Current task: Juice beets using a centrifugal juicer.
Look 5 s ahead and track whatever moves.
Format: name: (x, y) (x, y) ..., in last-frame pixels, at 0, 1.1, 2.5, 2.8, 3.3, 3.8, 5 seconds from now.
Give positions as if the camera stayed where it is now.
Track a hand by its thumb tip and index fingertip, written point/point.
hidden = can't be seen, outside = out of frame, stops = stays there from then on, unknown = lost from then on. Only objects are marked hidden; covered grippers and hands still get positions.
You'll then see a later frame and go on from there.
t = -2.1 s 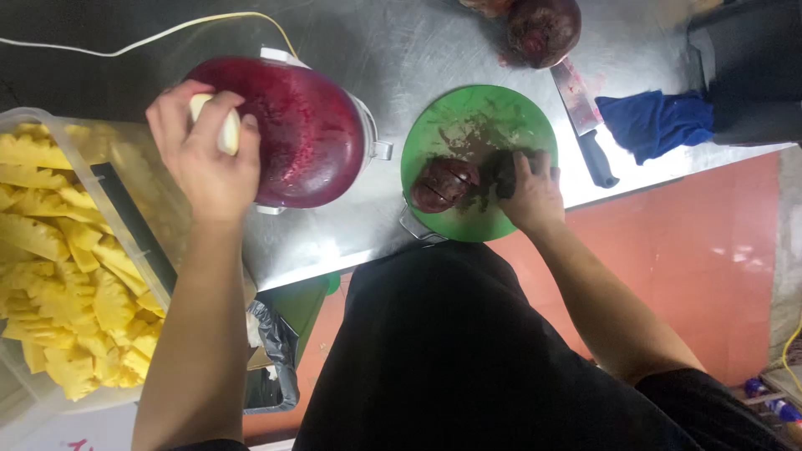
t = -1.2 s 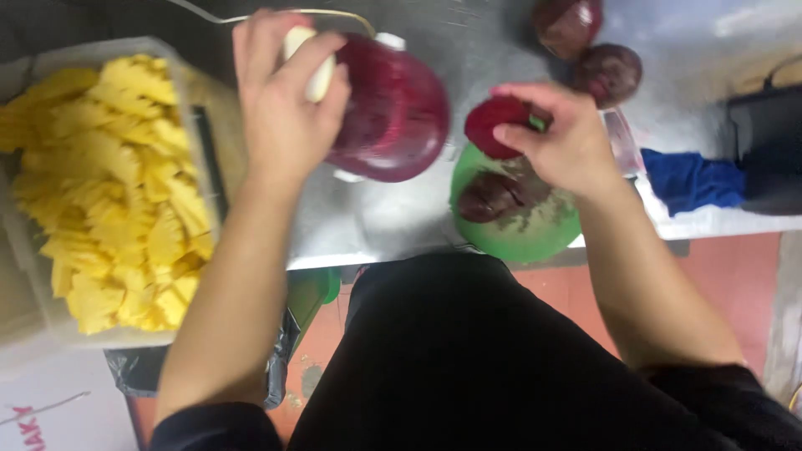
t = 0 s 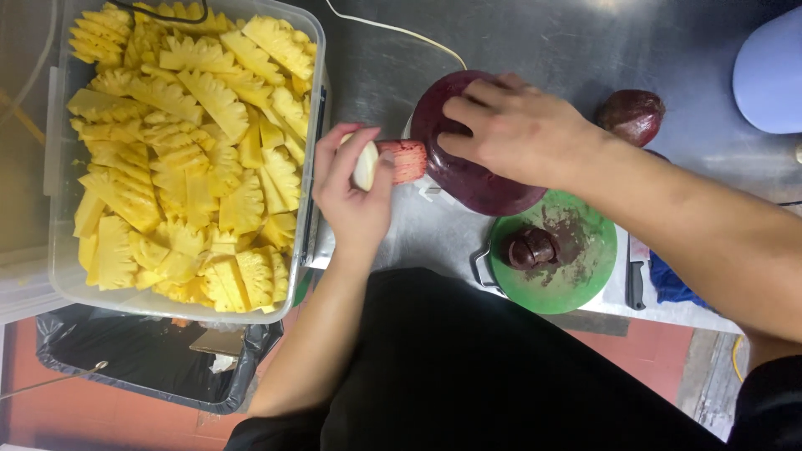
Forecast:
juicer pusher with white cap: (380, 163) (382, 163) (522, 97) (531, 92) (529, 104) (524, 104) (559, 90)
large beet slice: hidden (431, 93) (630, 89) (641, 99) (623, 113) (639, 138) hidden
left hand: (388, 159)/(376, 133) (383, 160)/(368, 134) (532, 113)/(549, 91) (539, 119)/(558, 92) (540, 115)/(555, 101) (535, 120)/(548, 101) (567, 104)/(592, 85)
right hand: (483, 151)/(448, 141) (446, 101)/(433, 78) (632, 104)/(668, 78) (646, 113)/(683, 93) (628, 124)/(665, 100) (644, 158)/(677, 144) (613, 243)/(611, 227)

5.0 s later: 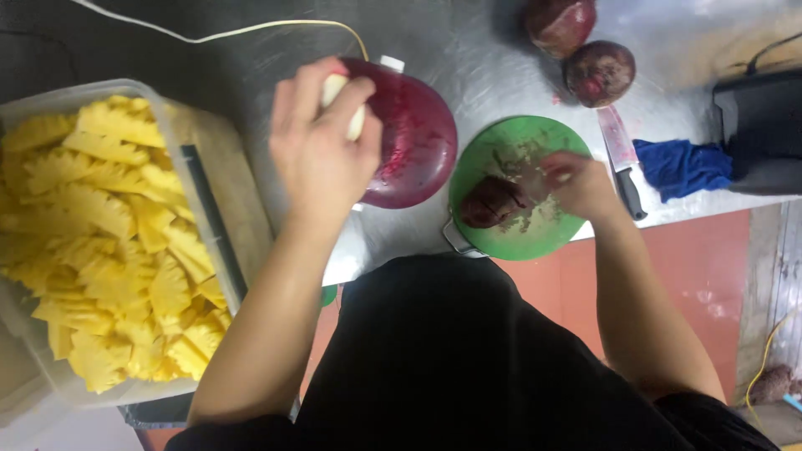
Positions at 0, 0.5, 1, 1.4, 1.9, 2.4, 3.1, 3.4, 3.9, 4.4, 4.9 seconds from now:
juicer pusher with white cap: (343, 105) (351, 97) (349, 113) (346, 108) (339, 117) (270, 135) (341, 121) stops
dark beet wedge: hidden (507, 179) (507, 163) (488, 169) (518, 126) (417, 108) hidden hidden hidden hidden hidden
left hand: (365, 112)/(372, 87) (371, 105)/(375, 84) (370, 111)/(372, 95) (372, 113)/(372, 89) (362, 124)/(359, 105) (291, 124)/(274, 96) (362, 121)/(368, 101) (358, 123)/(361, 106) (364, 112)/(368, 91) (364, 117)/(365, 96) (365, 117)/(367, 99)
right hand: (552, 181)/(545, 165) (529, 199)/(522, 175) (512, 167)/(516, 147) (485, 184)/(491, 160) (515, 140)/(535, 118) (390, 111)/(391, 79) (521, 202)/(525, 189) (524, 193)/(528, 183) (516, 197)/(523, 186) (517, 201)/(526, 181) (527, 210)/(523, 173)

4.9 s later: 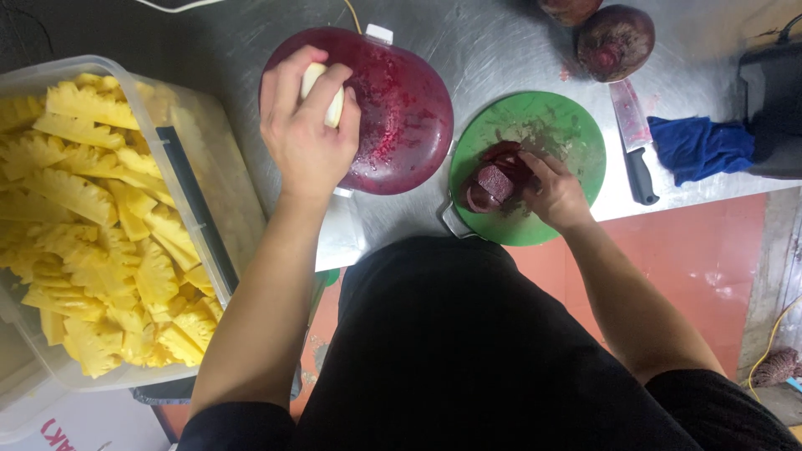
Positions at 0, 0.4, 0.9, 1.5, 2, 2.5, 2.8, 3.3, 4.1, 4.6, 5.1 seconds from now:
juicer pusher with white cap: (323, 94) (325, 92) (324, 96) (285, 83) (124, 201) (294, 83) (312, 85) (305, 68) (319, 86) (211, 106) (309, 81)
square beet chunk: (519, 174) (519, 174) (525, 174) (526, 150) hidden hidden hidden hidden hidden hidden hidden
thin beet slice: (500, 150) (500, 150) (500, 150) (500, 150) (500, 150) (500, 150) (510, 151) (517, 140) (476, 111) hidden hidden
left hand: (347, 92)/(347, 73) (350, 94)/(350, 69) (345, 96)/(343, 74) (315, 83)/(304, 46) (133, 178)/(83, 163) (313, 94)/(305, 58) (335, 84)/(334, 58) (330, 73)/(329, 42) (339, 87)/(336, 61) (241, 94)/(214, 61) (337, 87)/(334, 53)
right hand: (528, 191)/(524, 152) (525, 187)/(522, 162) (527, 185)/(531, 165) (530, 161)/(542, 134) (301, 145)/(272, 138) (519, 82)/(507, 68) (510, 164)/(508, 136) (528, 145)/(532, 133) (485, 107)/(497, 87) (372, 99)/(377, 85) (497, 212)/(513, 173)

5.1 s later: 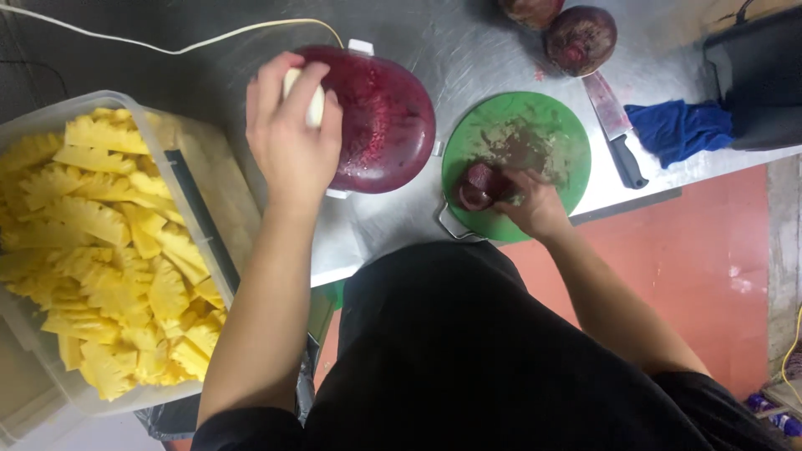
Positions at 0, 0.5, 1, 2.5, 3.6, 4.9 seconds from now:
juicer pusher with white cap: (305, 96) (303, 102) (309, 107) (301, 102) (298, 101) (277, 121)
small dark beet chunk: (500, 187) (508, 174) (514, 145) hidden hidden hidden
cut beet piece: hidden hidden (481, 196) (481, 201) (499, 137) hidden
left hand: (330, 99)/(324, 69) (328, 97)/(323, 75) (332, 105)/(326, 86) (325, 102)/(326, 83) (323, 109)/(320, 86) (278, 102)/(262, 79)
right hand: (497, 207)/(507, 168) (501, 185)/(508, 151) (513, 158)/(528, 125) (470, 212)/(479, 197) (489, 148)/(495, 138) (402, 108)/(410, 71)

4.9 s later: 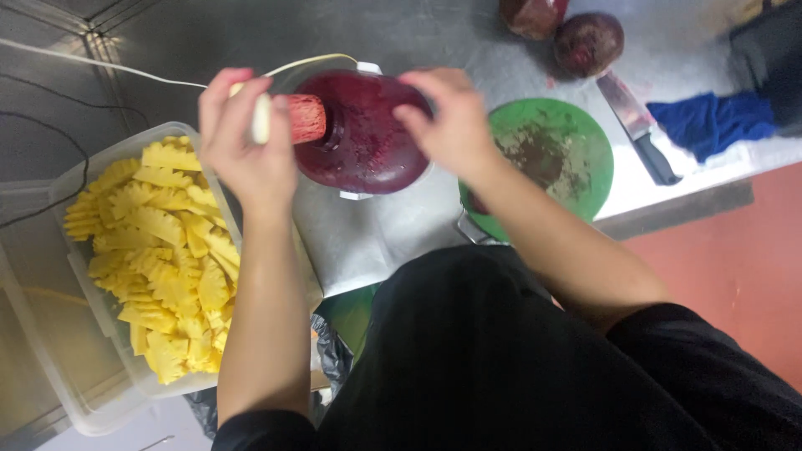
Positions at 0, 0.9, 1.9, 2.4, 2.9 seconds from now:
juicer pusher with white cap: (278, 116) (413, 89) (71, 7) (101, 28) (361, 32)
red beet chunk: hidden (526, 192) (336, 115) hidden hidden
left hand: (280, 101)/(265, 82) (331, 95)/(321, 83) (251, 85)/(237, 64) (321, 109)/(322, 88) (351, 109)/(351, 94)
right hand: (401, 113)/(405, 80) (525, 207)/(535, 176) (346, 135)/(355, 88) (419, 142)/(433, 123) (530, 165)/(538, 157)

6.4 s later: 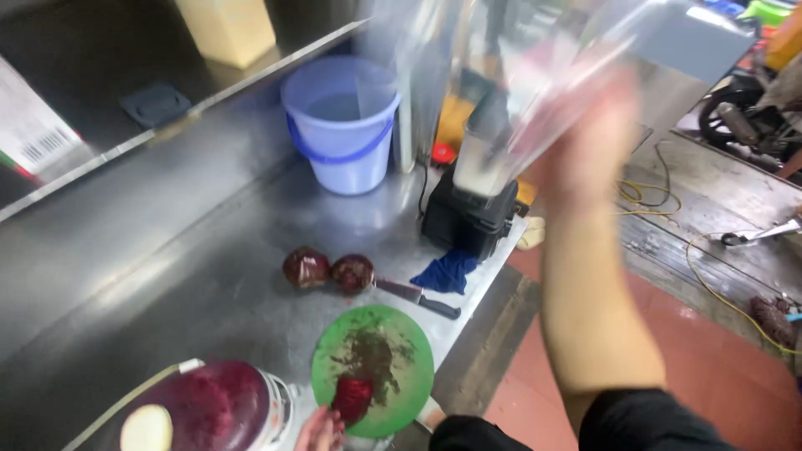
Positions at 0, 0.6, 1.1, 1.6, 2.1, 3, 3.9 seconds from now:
clear plastic cup: hidden (362, 417) outside outside (336, 441) (307, 331) (304, 306)
clear juice jug: (330, 352) (330, 352) (295, 398) (292, 383) (314, 360) (291, 288) (269, 264)
right hand: (578, 88)/(568, 97) (353, 365)/(352, 364) (302, 389)/(308, 389) (316, 372)/(319, 373) (344, 346)/(347, 349) (328, 279)/(331, 277) (315, 279)/(304, 279)

